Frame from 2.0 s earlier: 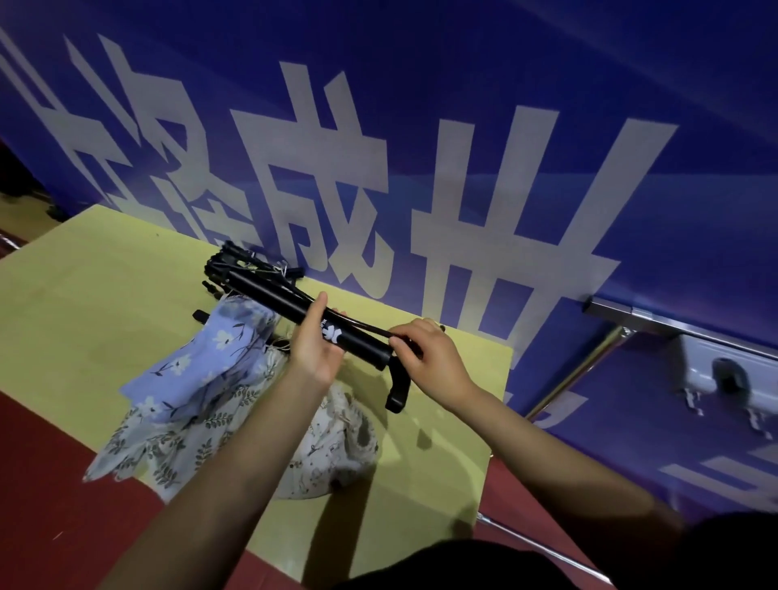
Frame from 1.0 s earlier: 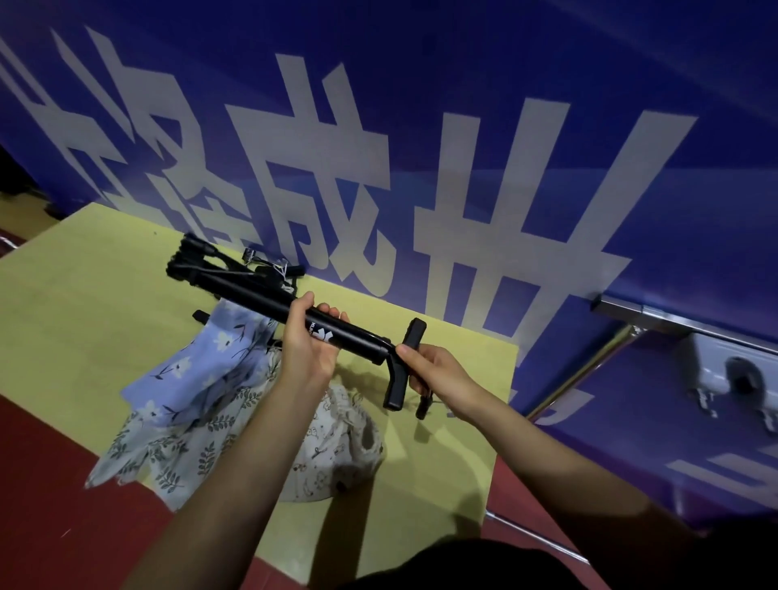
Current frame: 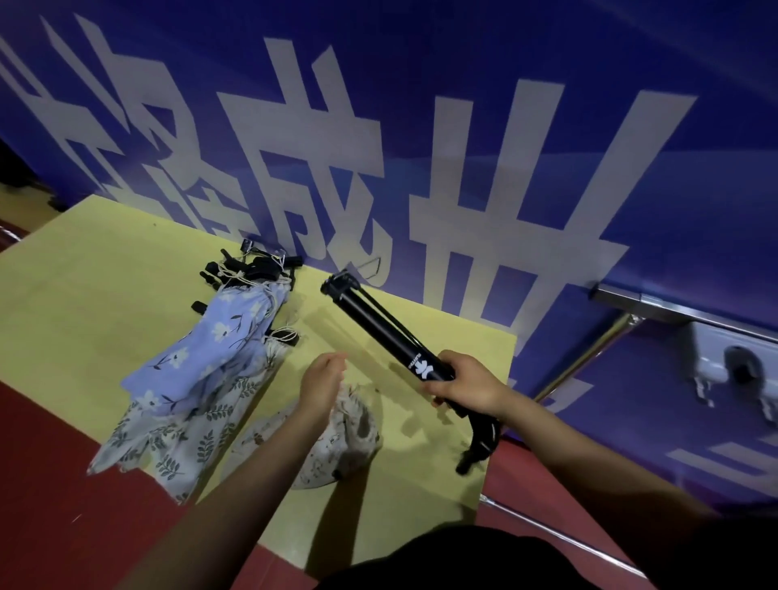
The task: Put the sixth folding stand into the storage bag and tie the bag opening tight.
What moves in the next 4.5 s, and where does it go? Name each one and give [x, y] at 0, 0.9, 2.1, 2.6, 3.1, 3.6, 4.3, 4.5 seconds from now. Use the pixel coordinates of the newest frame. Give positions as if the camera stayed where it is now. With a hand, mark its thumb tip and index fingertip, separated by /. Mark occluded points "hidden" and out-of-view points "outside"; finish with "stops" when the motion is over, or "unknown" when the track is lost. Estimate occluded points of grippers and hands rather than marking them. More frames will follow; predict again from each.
black hand pump with T-handle: [404, 349] [393, 415] [369, 346] [377, 321] [366, 333] [345, 320] [361, 328] [364, 330]
cream printed drawstring bag: [321, 444] [318, 447] [360, 424] [354, 368] [357, 400] [340, 391] [354, 394] [356, 392]
left hand: [341, 357]/[349, 362] [317, 394]/[327, 406] [336, 351]/[340, 369] [307, 290]/[323, 294] [322, 287]/[319, 308] [291, 283]/[288, 308] [335, 275]/[319, 299] [335, 285]/[328, 295]
right hand: [420, 385]/[432, 378] [413, 423]/[413, 413] [409, 277]/[406, 291] [383, 313]/[384, 301] [405, 275]/[378, 297] [402, 319]/[402, 343] [380, 288]/[362, 294] [382, 282]/[367, 298]

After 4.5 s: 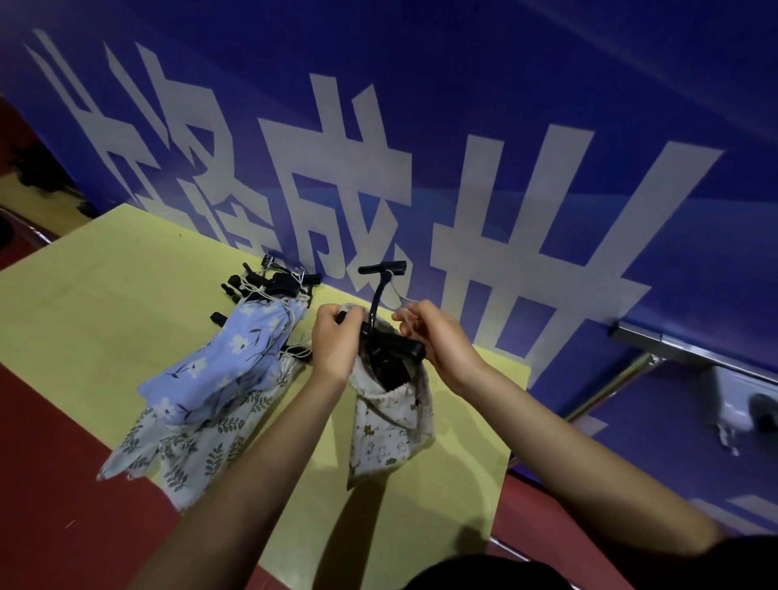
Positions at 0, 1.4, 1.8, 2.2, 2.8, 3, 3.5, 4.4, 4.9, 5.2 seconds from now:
black hand pump with T-handle: [384, 353] [372, 324] [369, 329] [362, 324] [365, 316] [359, 325] [370, 331] [382, 324] [388, 323] [405, 337]
cream printed drawstring bag: [387, 416] [371, 380] [357, 379] [359, 377] [369, 369] [370, 373] [363, 384] [368, 387] [370, 385] [378, 400]
left hand: [359, 307]/[352, 316] [343, 327]/[354, 322] [319, 328]/[317, 310] [307, 274]/[307, 247] [322, 312]/[323, 287] [320, 340]/[307, 348] [333, 286]/[341, 275] [370, 298]/[371, 304] [364, 290]/[364, 297] [375, 291]/[395, 279]
right hand: [407, 306]/[391, 321] [371, 309]/[377, 298] [374, 315]/[372, 307] [361, 321]/[362, 316] [370, 310]/[372, 306] [364, 317]/[366, 308] [370, 315]/[365, 320] [396, 269]/[375, 272] [402, 285]/[380, 270] [397, 303]/[390, 274]

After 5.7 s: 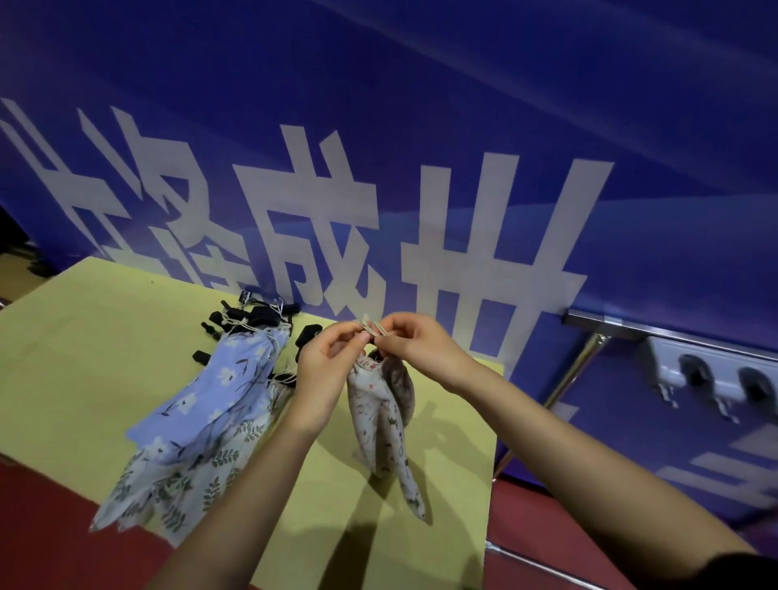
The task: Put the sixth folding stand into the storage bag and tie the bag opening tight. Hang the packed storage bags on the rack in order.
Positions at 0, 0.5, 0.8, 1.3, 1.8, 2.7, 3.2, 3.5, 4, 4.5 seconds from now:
black hand pump with T-handle: [374, 354] [429, 374] [506, 374] [644, 377] [670, 423] [658, 433] [649, 421] [636, 417] stops
cream printed drawstring bag: [383, 420] [414, 441] [486, 445] [578, 445] [644, 473] [613, 481] [623, 453] [610, 459] stops
left hand: [366, 334]/[370, 325] [427, 348]/[433, 336] [509, 349]/[522, 350] [651, 351]/[634, 358] [669, 405]/[673, 414] [652, 404]/[657, 419] [646, 400]/[644, 406] [615, 376]/[623, 380] [351, 361]/[361, 355] [204, 362]/[204, 370]
right hand: [374, 336]/[369, 342] [428, 347]/[423, 359] [511, 346]/[510, 360] [664, 356]/[666, 365] [678, 398]/[678, 412] [664, 405]/[670, 411] [665, 408]/[667, 410] [690, 376]/[686, 368] [405, 330]/[393, 330] [284, 356]/[281, 362]

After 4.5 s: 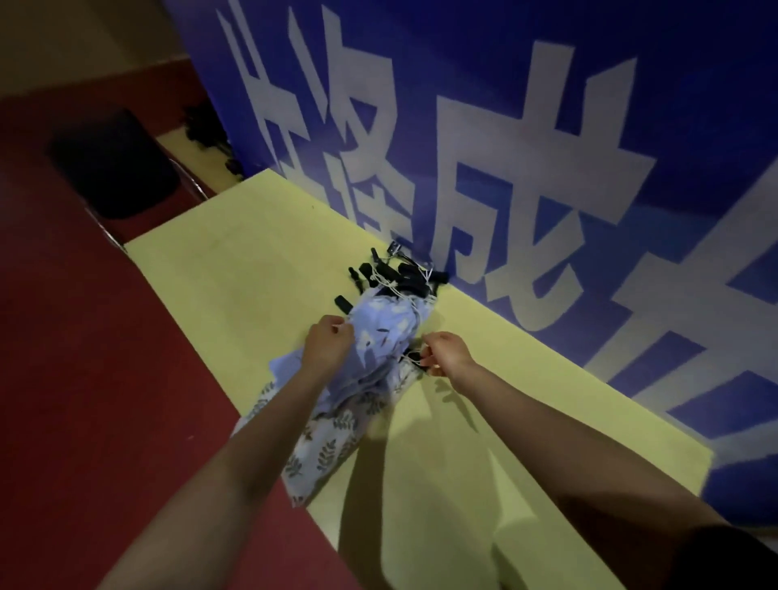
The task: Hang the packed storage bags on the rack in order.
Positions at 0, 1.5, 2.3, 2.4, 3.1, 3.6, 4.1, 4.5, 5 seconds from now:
blue floral bag packed with a pump: [371, 341] [442, 392] [537, 515] [540, 528] [534, 543] [561, 553] [564, 556] outside outside
left hand: [349, 324]/[348, 334] [422, 305]/[443, 320] [523, 377]/[547, 391] [519, 378]/[542, 394] [472, 361]/[491, 387] [515, 379]/[519, 393] [532, 343]/[554, 360] [624, 409]/[643, 375] [764, 485]/[740, 509]
right hand: [428, 340]/[424, 348] [472, 318]/[478, 317] [591, 414]/[567, 402] [616, 429]/[572, 423] [623, 399]/[617, 392] [576, 438]/[578, 414] [605, 416]/[606, 436] [675, 444]/[655, 437] outside

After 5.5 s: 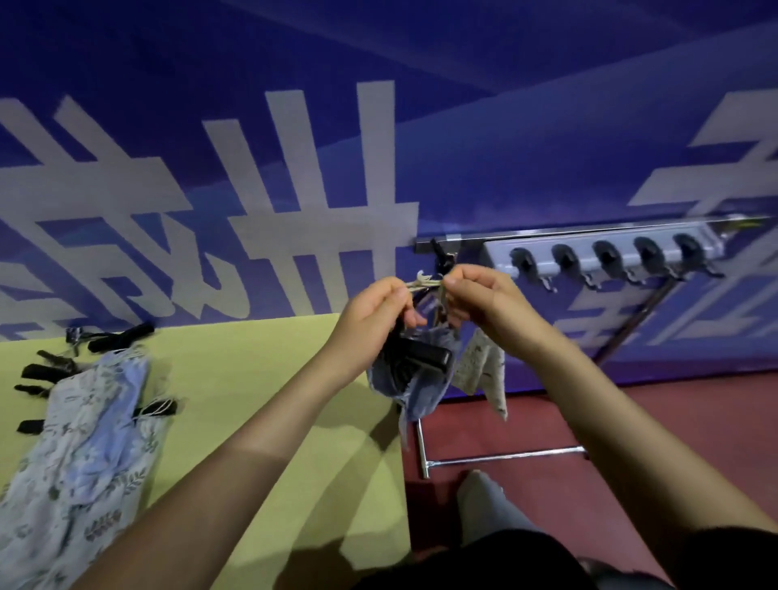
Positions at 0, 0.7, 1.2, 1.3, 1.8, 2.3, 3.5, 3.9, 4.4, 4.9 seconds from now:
blue floral bag packed with a pump: [416, 371] [572, 356] [573, 327] [572, 324] [559, 337] [542, 323] [526, 341] stops
left hand: [402, 288]/[410, 311] [542, 302]/[554, 312] [548, 295]/[558, 305] [549, 292]/[564, 301] [536, 281]/[537, 293] [544, 297]/[535, 301] [454, 260]/[467, 258] [303, 345]/[313, 339] outside/[12, 487] [5, 451]/outside
right hand: [440, 281]/[453, 297] [566, 294]/[577, 303] [570, 291]/[575, 294] [568, 289]/[575, 292] [553, 289]/[551, 296] [543, 298]/[542, 311] [512, 255]/[508, 268] [357, 301]/[360, 313] [136, 398]/[133, 410] [75, 393]/[89, 402]

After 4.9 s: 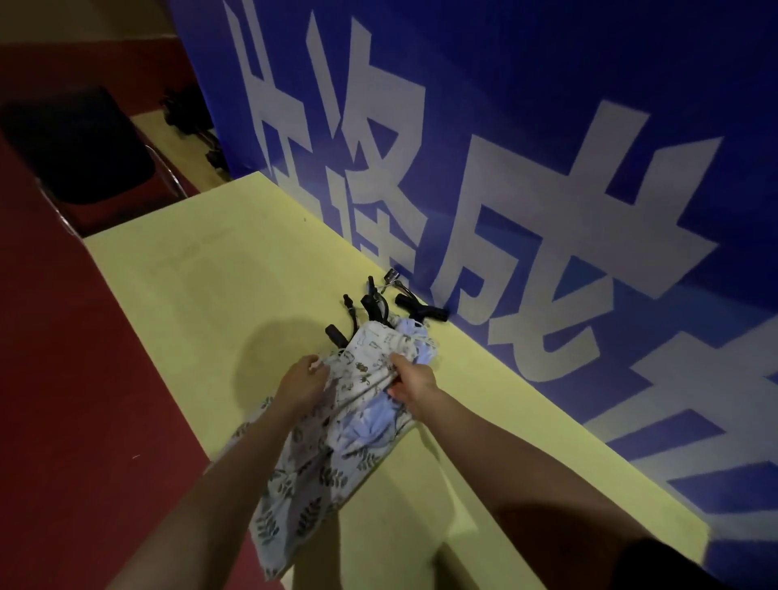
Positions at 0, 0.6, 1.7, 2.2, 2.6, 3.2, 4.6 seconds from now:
cream animal-print bag packed with a pump: [353, 377] [352, 385] [533, 554] outside outside outside outside
left hand: [327, 362]/[315, 357] [328, 350]/[330, 362] [488, 445]/[495, 468] outside outside outside outside
right hand: [390, 357]/[395, 377] [385, 343]/[372, 344] [663, 459]/[611, 479] outside outside outside outside

